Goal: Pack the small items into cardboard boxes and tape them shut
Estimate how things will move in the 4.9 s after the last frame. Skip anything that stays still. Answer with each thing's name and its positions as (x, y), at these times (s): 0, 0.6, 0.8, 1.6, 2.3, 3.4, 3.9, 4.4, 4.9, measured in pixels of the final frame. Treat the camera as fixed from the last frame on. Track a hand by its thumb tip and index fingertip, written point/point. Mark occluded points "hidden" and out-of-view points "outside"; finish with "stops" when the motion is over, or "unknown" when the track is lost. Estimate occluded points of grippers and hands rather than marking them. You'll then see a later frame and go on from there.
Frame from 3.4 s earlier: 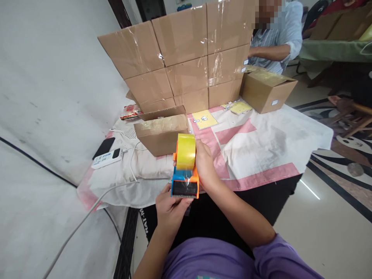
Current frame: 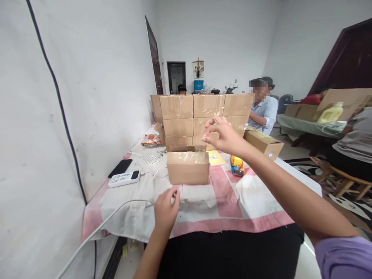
strip of clear tape: (206, 149) (208, 153) (201, 155) (199, 157) hidden hidden hidden hidden hidden
small white label sticker: hidden hidden hidden hidden hidden (211, 167) (206, 170) (203, 170) (207, 174)
left hand: (177, 192)/(179, 190) (199, 172)/(194, 153) (196, 171)/(193, 156) (195, 172)/(201, 160) (192, 170)/(200, 161) (203, 156)/(197, 151) (200, 158)/(196, 152) (200, 159)/(196, 153) (201, 161)/(198, 155)
right hand: (203, 138)/(206, 141) (208, 145)/(213, 147) (202, 148)/(205, 147) (201, 158)/(203, 154) (215, 157)/(217, 154) (212, 165)/(211, 165) (206, 171)/(209, 165) (203, 168)/(205, 158) (199, 185)/(207, 154)

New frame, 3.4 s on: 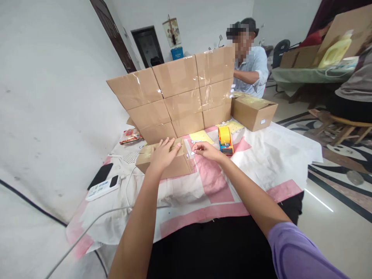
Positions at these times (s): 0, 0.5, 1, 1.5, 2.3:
small cardboard box: (164, 160) (171, 159) (173, 160) (170, 161) (283, 126)
small white label sticker: (192, 153) (187, 158) (185, 158) (187, 163) hidden
left hand: (178, 144)/(174, 139) (176, 147)/(173, 140) (176, 149)/(174, 141) (176, 151)/(175, 143) (174, 168)/(174, 160)
right hand: (193, 151)/(193, 151) (187, 159)/(190, 152) (186, 155)/(186, 144) (179, 179)/(184, 140) (280, 138)/(326, 122)

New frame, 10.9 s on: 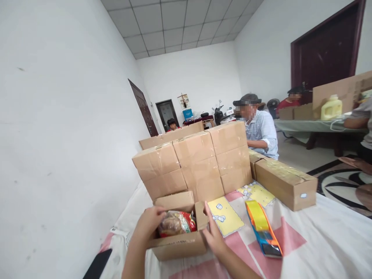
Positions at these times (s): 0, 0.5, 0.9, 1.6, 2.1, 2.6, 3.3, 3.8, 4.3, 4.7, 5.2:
blue and orange tape dispenser with yellow roll: (263, 228) (263, 228) (263, 228) (263, 228) (263, 228) (263, 228) (263, 228) (263, 228) (263, 228) (259, 227) (242, 236)
small cardboard box: (178, 231) (178, 232) (183, 235) (186, 230) (186, 227) (186, 228) (186, 247) (185, 266) (187, 265) (192, 251) (188, 258)
left hand: (164, 213)/(165, 212) (137, 243)/(160, 227) (160, 249)/(155, 232) (169, 218)/(170, 200) (193, 242)/(188, 216) (193, 237)/(178, 207) (193, 249)/(184, 222) (194, 275)/(184, 242) (194, 276)/(184, 243) (192, 263)/(191, 234) (194, 272)/(198, 259)
right hand: (201, 222)/(206, 203) (203, 225)/(193, 212) (209, 217)/(195, 214) (206, 224)/(199, 198) (204, 210)/(197, 209) (219, 206)/(218, 197) (230, 223)/(230, 233) unknown

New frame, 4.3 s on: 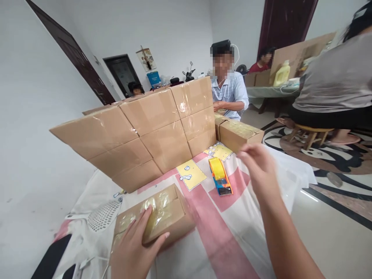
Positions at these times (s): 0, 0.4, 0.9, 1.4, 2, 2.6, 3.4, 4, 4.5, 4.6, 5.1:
blue and orange tape dispenser with yellow roll: (220, 176) (218, 177) (201, 189) (190, 259) outside outside outside outside outside outside outside
small cardboard box: (152, 225) (157, 212) (150, 221) stops
left hand: (160, 230)/(149, 208) (159, 221)/(155, 199) (154, 232)/(160, 219) outside outside outside unknown
right hand: (231, 154)/(235, 154) (209, 170)/(212, 166) (191, 185)/(192, 171) (170, 266)/(177, 242) (143, 272)/(169, 232) outside/(170, 257) outside outside outside/(180, 278) outside/(181, 271) outside/(184, 265)

